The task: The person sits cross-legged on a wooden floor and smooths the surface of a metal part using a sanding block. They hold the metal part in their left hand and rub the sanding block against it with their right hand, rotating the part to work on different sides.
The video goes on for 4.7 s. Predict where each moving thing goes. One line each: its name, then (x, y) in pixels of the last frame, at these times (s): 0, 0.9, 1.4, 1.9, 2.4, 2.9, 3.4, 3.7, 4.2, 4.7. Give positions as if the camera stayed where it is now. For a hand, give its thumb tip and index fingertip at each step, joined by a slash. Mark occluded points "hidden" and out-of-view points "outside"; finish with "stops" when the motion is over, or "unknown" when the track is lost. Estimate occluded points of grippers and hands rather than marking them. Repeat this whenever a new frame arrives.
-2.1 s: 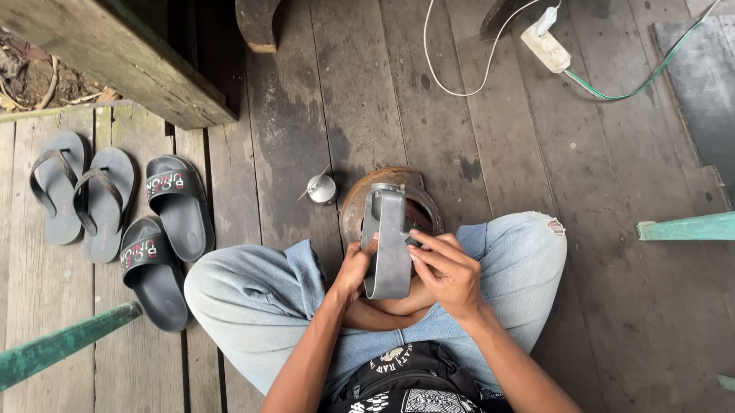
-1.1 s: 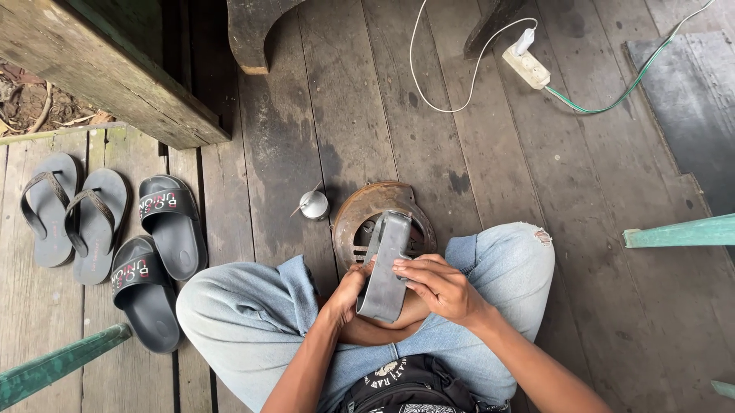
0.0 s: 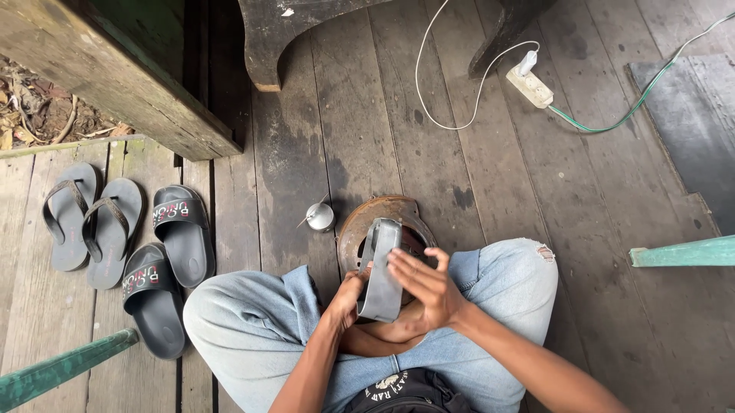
gray metal housing: (381, 270) (375, 269) (375, 271) (381, 272) (369, 275) stops
left hand: (368, 265)/(372, 277) (364, 262)/(363, 270) (363, 262)/(357, 270) (369, 263)/(368, 271) (359, 260)/(366, 267) (350, 257)/(358, 263) (357, 257)/(365, 266) stops
right hand: (396, 327)/(385, 276) (391, 323)/(376, 273) (389, 325)/(378, 266) (391, 342)/(376, 279) (383, 326)/(370, 273) (373, 309)/(365, 266) (382, 316)/(368, 274) (382, 315)/(371, 272) (378, 298)/(371, 270) (381, 300)/(372, 269)

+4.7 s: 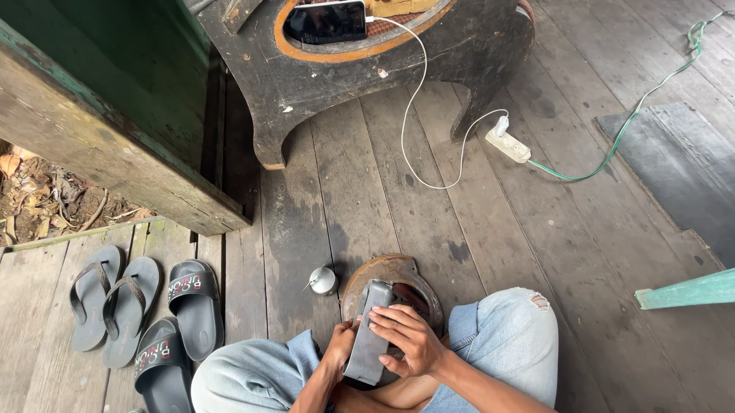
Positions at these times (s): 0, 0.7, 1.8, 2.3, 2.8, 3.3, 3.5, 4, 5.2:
gray metal housing: (370, 333) (371, 337) (370, 341) (370, 330) (379, 341) stops
left hand: (359, 317)/(369, 326) (361, 320)/(361, 331) (351, 322)/(355, 321) (353, 327)/(356, 325) (365, 326)/(373, 344) stops
right hand: (379, 358)/(370, 327) (376, 348)/(374, 333) (378, 384)/(367, 333) (380, 377)/(367, 322) (391, 391)/(374, 333) (392, 369)/(377, 319) (393, 382)/(375, 332) (394, 378)/(379, 319) (399, 411)/(371, 354)

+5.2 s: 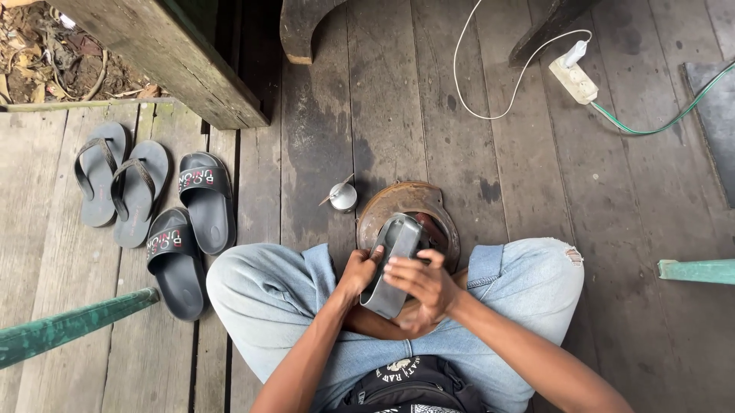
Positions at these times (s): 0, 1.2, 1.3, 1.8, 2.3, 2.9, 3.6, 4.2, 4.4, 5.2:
gray metal housing: (392, 264) (388, 261) (389, 260) (388, 262) (384, 262) stops
left hand: (381, 246)/(383, 265) (378, 243)/(383, 262) (378, 243)/(383, 261) (379, 244)/(381, 263) (372, 245)/(380, 258) (369, 244)/(377, 256) (368, 241)/(372, 253) (368, 243)/(377, 256) stops
right hand: (405, 333)/(384, 277) (398, 314)/(388, 251) (400, 331)/(382, 274) (401, 330)/(381, 274) (400, 312)/(383, 263) (398, 309)/(384, 257) (401, 309)/(383, 269) (402, 296)/(387, 258) (400, 302)/(385, 256) (404, 320)/(381, 268)

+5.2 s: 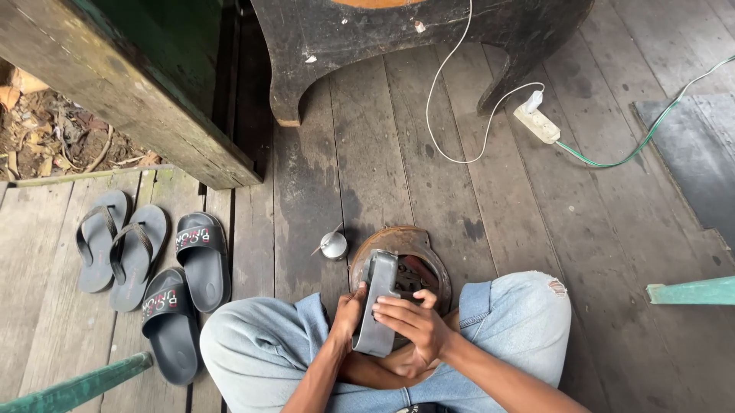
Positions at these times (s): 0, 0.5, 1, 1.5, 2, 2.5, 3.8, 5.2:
gray metal housing: (377, 303) (379, 307) (379, 306) (380, 307) (382, 303) (383, 305) (368, 288) (350, 283)
left hand: (362, 285)/(372, 303) (363, 288)/(377, 303) (366, 286)/(376, 304) (366, 288)/(376, 300) (367, 285)/(377, 304) (369, 283)/(378, 304) (346, 280)/(360, 296) (327, 278)/(342, 297)
right hand: (399, 361)/(375, 310) (401, 329)/(386, 284) (397, 345)/(377, 293) (398, 352)/(376, 299) (396, 337)/(380, 291) (391, 322)/(385, 271) (383, 363)/(387, 304) (376, 334)/(376, 285)

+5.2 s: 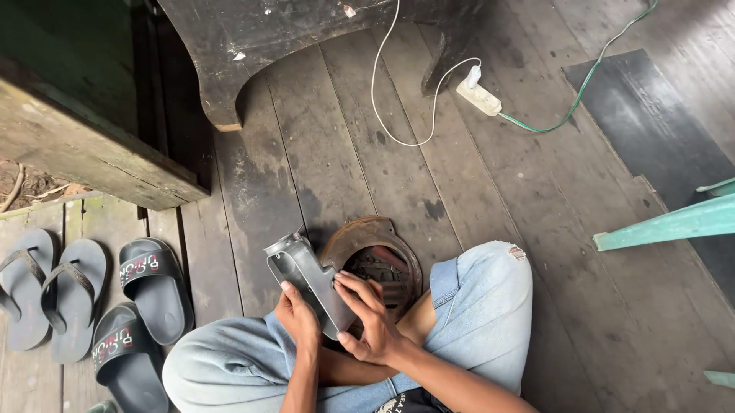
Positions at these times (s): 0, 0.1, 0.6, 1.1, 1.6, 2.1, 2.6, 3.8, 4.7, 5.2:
right hand: (338, 335)/(333, 284) (348, 348)/(340, 296) (340, 340)/(332, 291) (347, 366)/(331, 317) (352, 352)/(344, 304) (348, 379)/(336, 324) (355, 359)/(346, 310) (353, 363)/(343, 314) (354, 355)/(346, 305) (353, 346)/(347, 297)

